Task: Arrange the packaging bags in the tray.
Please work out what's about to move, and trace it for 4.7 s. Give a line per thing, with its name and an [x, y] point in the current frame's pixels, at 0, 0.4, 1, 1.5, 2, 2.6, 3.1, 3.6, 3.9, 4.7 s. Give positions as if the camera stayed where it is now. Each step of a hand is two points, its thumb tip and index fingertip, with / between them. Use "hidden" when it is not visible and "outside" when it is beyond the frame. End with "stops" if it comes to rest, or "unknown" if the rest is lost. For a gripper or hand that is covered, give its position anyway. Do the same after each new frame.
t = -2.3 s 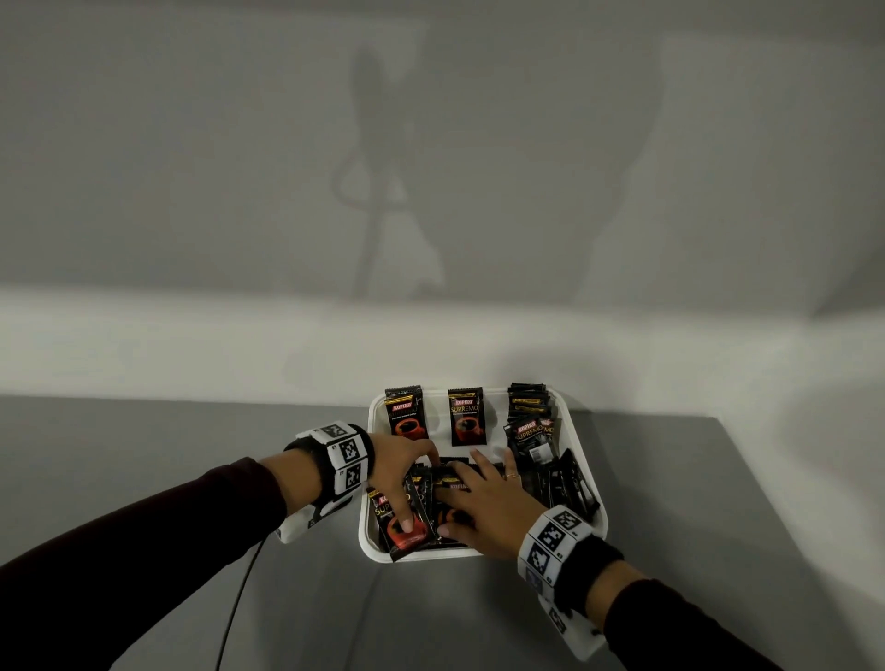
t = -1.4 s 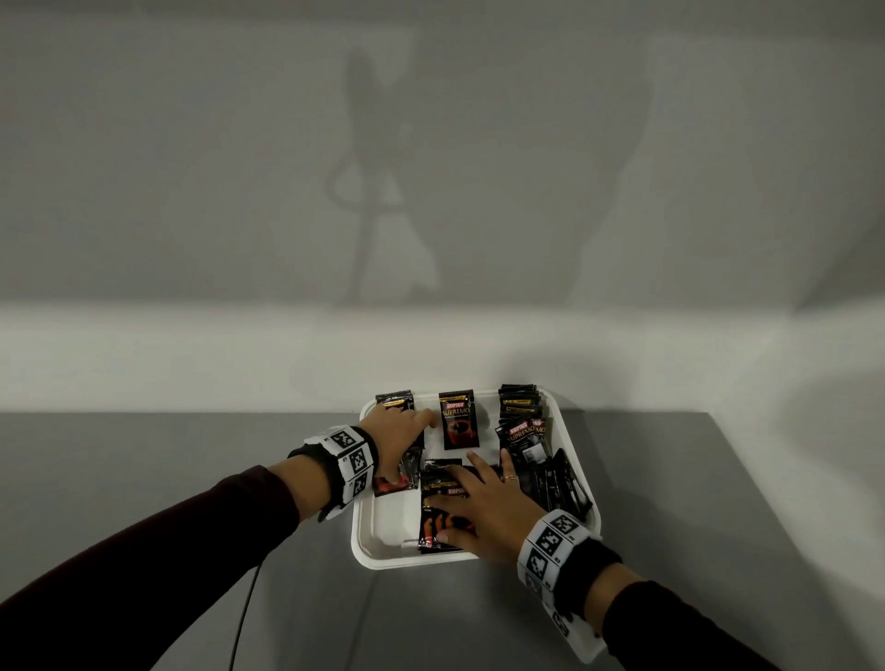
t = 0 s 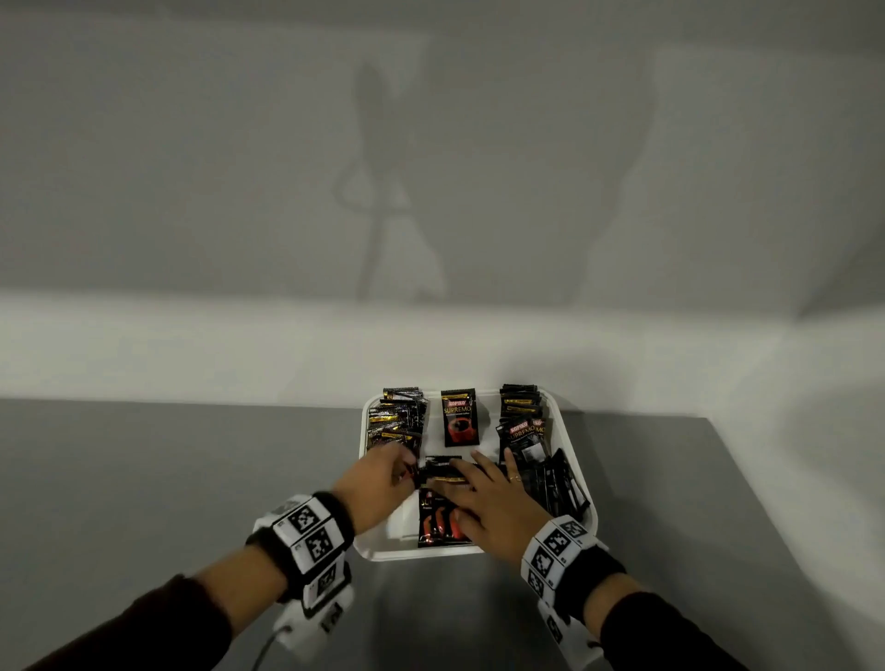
bunch of black coffee sachets: [440, 501] [440, 496] [438, 497] [436, 496] [434, 494] [436, 498] [423, 501] [442, 510] [434, 508] [396, 509]
left hand: [414, 476]/[417, 464] [460, 494]/[458, 501] [451, 513]/[428, 476] [447, 509]/[431, 481] [449, 507]/[452, 486] [443, 512]/[441, 475] [429, 506]/[419, 467] [449, 530]/[430, 478] [443, 525]/[430, 471] [416, 528]/[373, 437]
right hand: [454, 509]/[429, 476] [446, 515]/[462, 456] [480, 517]/[483, 477] [469, 511]/[468, 472] [484, 514]/[458, 469] [473, 519]/[461, 460] [473, 522]/[469, 464] stops

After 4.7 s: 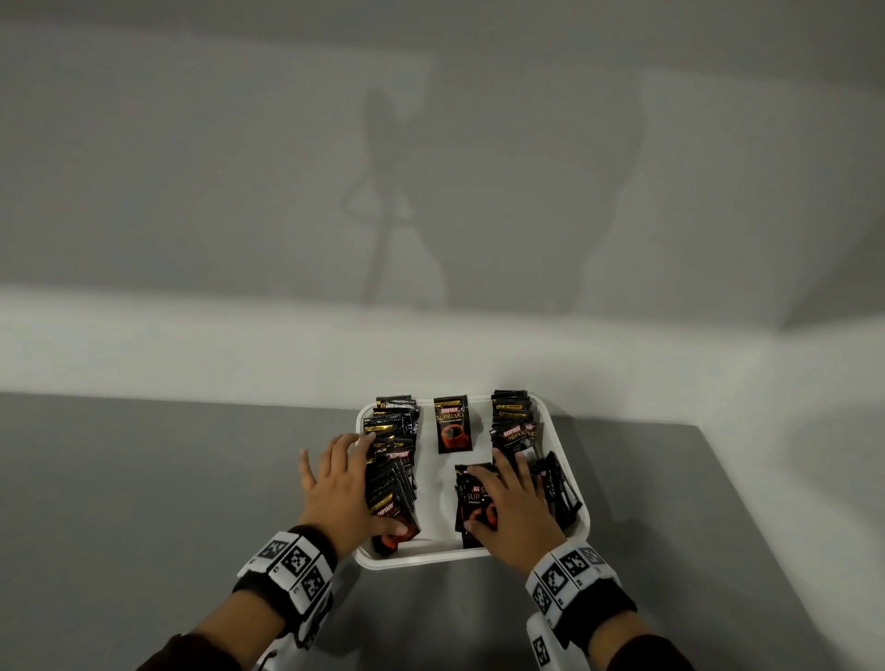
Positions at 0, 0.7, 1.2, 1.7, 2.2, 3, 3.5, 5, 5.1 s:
bunch of black coffee sachets: [391, 501] [402, 471] stops
bunch of black coffee sachets: [474, 504] [497, 493] [497, 493] [494, 487] [479, 479] [478, 430] stops
left hand: [410, 525]/[371, 436] [492, 509]/[490, 489] [487, 503]/[487, 478] [485, 501]/[487, 470] [469, 491]/[464, 454] [478, 439]/[458, 401] [456, 443]/[448, 400] [529, 500]/[529, 488] [527, 502]/[529, 488]
right hand: [468, 519]/[469, 464] [471, 533]/[506, 443] [504, 543]/[510, 477] [498, 539]/[497, 483] [496, 539]/[498, 486] [497, 538]/[497, 483] [497, 539]/[497, 484] [536, 549]/[529, 495] [536, 537]/[533, 488]

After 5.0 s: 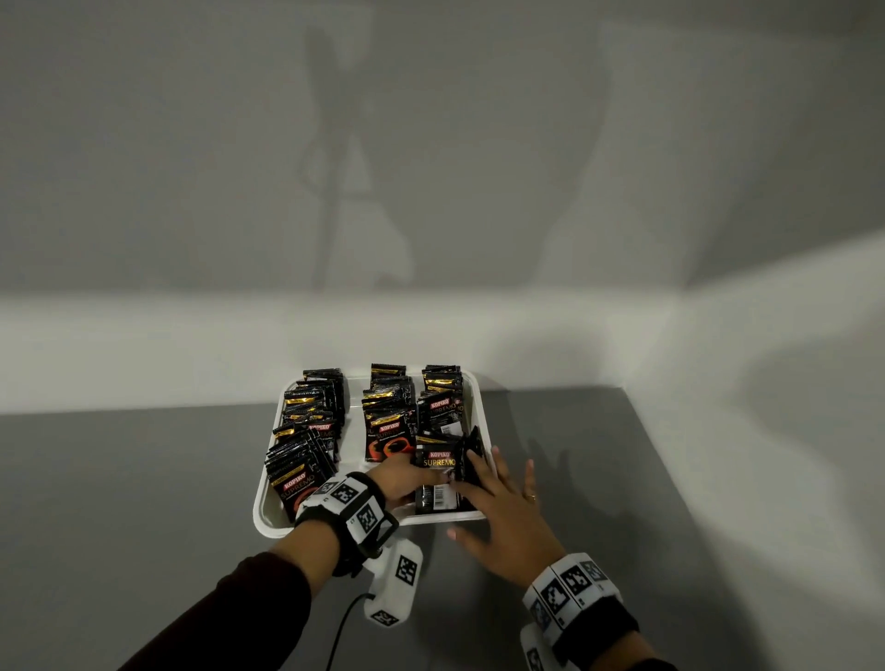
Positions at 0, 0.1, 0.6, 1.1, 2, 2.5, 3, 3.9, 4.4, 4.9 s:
bunch of black coffee sachets: [438, 473] [439, 472] [442, 474] [436, 469] [426, 467] [425, 467] [424, 470] [395, 467] stops
bunch of black coffee sachets: [474, 454] [474, 454] [474, 454] [475, 454] [470, 473] stops
black sachet with barcode: [442, 414] [442, 414] [442, 414] [442, 414] [431, 403] [432, 404] [420, 412] stops
left hand: [445, 479]/[449, 466] [444, 481]/[449, 466] [450, 479]/[455, 465] [444, 479]/[450, 460] [431, 475]/[437, 463] [433, 476]/[435, 460] [432, 480]/[432, 459] [396, 482]/[381, 447] [401, 488]/[357, 422] [393, 495]/[357, 414]
right hand: [448, 527]/[444, 474] [446, 516]/[448, 466] [466, 475]/[462, 462] [468, 464]/[472, 433] [440, 402]/[430, 381] [453, 400]/[448, 392] [465, 464]/[482, 448] stops

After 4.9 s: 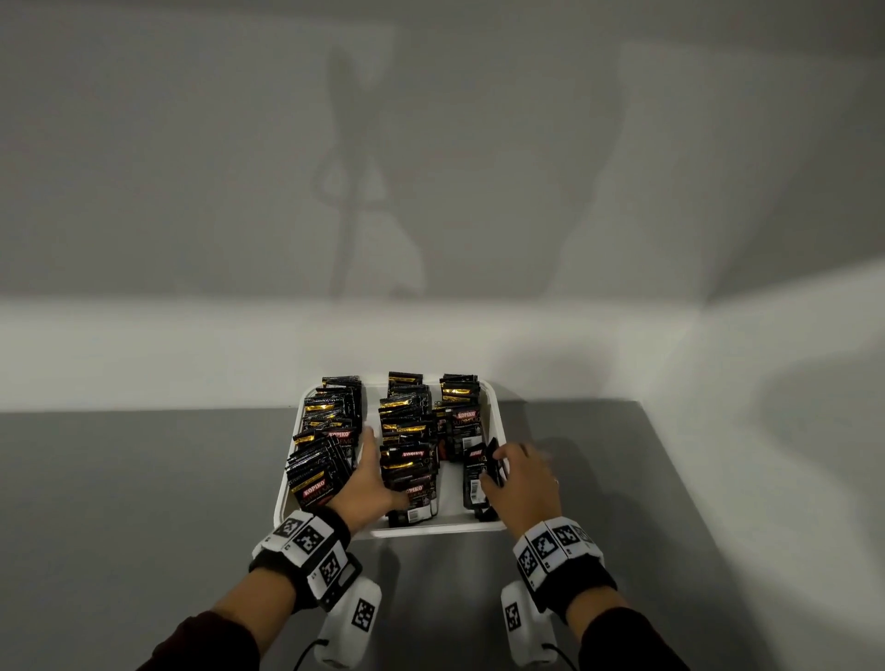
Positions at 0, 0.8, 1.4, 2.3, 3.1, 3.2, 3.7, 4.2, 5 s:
bunch of black coffee sachets: [484, 480] [481, 477] [480, 476] [482, 476] [512, 447] [504, 439] [471, 455] [467, 478] [467, 478]
black sachet with barcode: [463, 429] [463, 429] [463, 429] [463, 429] [463, 429] [463, 429] [463, 429] [443, 416] [427, 413]
left hand: [409, 503]/[374, 421] [455, 443]/[480, 459] [455, 439]/[487, 459] [464, 449]/[489, 454] [502, 467]/[509, 445] [494, 457]/[500, 435] [474, 461]/[483, 456] [415, 427]/[422, 399] [406, 497]/[408, 462]
right hand: [483, 471]/[494, 455] [478, 475]/[498, 457] [475, 481]/[493, 462] [476, 478]/[494, 470] [509, 466]/[515, 448] [502, 459]/[498, 443] [476, 430]/[467, 431] [474, 417]/[462, 411] [465, 396]/[457, 408]

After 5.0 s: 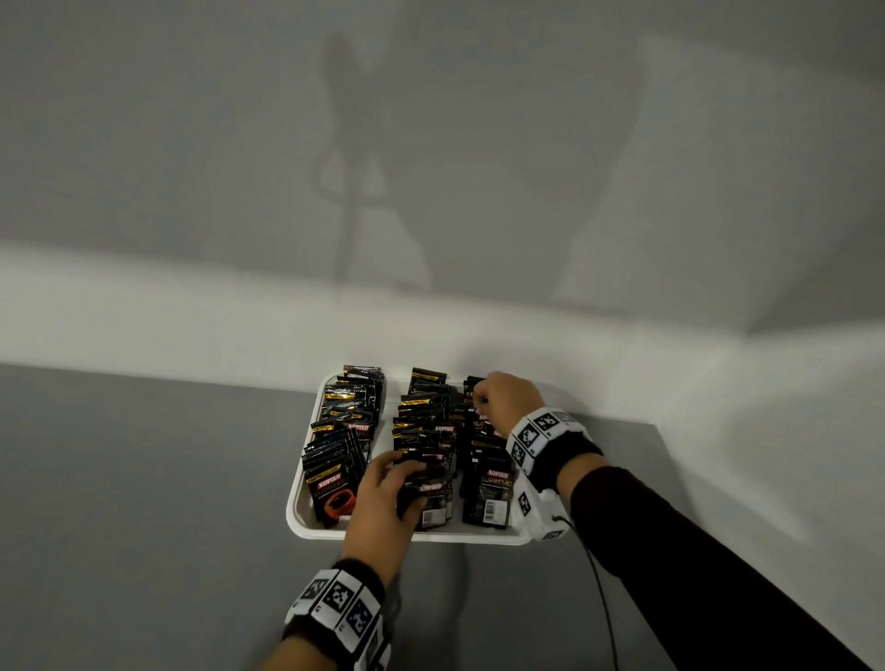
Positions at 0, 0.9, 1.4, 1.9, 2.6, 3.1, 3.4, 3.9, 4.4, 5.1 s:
bunch of black coffee sachets: [333, 475] [333, 475] [333, 475] [333, 475] [333, 475] [338, 476] [335, 452] stops
bunch of black coffee sachets: [488, 487] [488, 487] [488, 487] [488, 488] [493, 458] stops
black sachet with barcode: [463, 419] [445, 421] [457, 430] [457, 430] [457, 430] hidden hidden hidden hidden hidden
black sachet with barcode: [431, 504] [431, 504] [431, 504] [431, 504] [433, 502] [403, 496] [337, 501] [342, 495] stops
left hand: [421, 500]/[426, 465] [421, 500]/[399, 444] [423, 500]/[399, 446] [422, 504]/[398, 442] [308, 488]/[314, 460] [315, 467]/[323, 457] [310, 455]/[321, 441] [317, 457]/[330, 446] [414, 499]/[390, 461] [402, 490]/[408, 474]
right hand: [489, 402]/[479, 413] [456, 403]/[452, 418] [498, 449]/[500, 454] [487, 463]/[489, 442] [438, 494]/[435, 478] [409, 475]/[405, 463] [342, 485]/[337, 470] [474, 485]/[476, 460] [468, 442]/[436, 460] [450, 487]/[452, 478]

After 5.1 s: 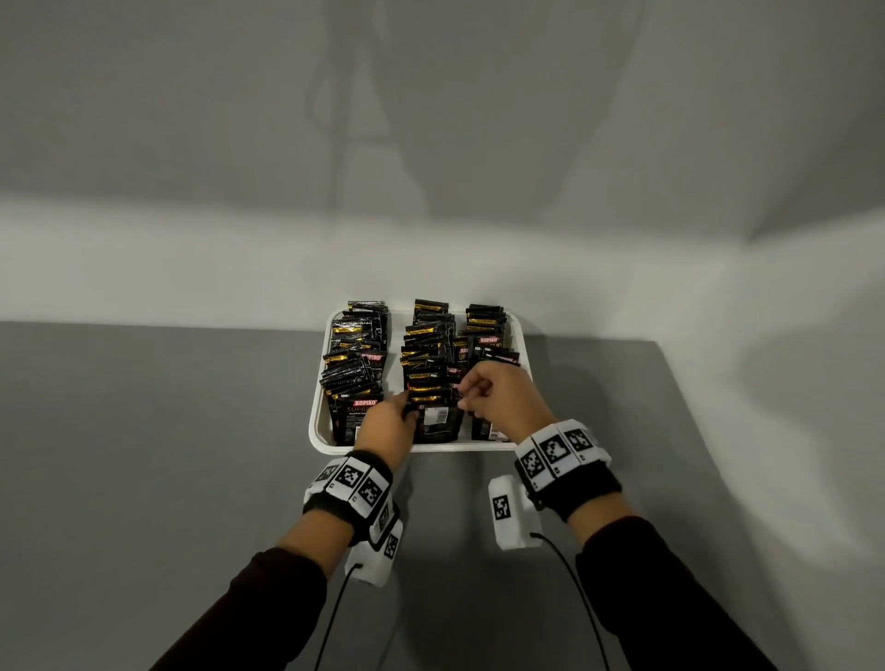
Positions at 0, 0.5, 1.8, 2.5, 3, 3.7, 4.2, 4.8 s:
left hand: [413, 410]/[418, 397] [411, 411]/[417, 401] [405, 411]/[416, 399] [417, 401]/[427, 397] [418, 354]/[426, 375] [409, 335]/[444, 351] [404, 324]/[446, 344] [398, 317]/[450, 339]
right hand: [457, 403]/[458, 393] [451, 417]/[452, 412] [455, 416]/[457, 413] [455, 409]/[436, 399] [476, 350]/[439, 364] [473, 343]/[419, 368] [475, 332]/[432, 350] [469, 328]/[423, 348]

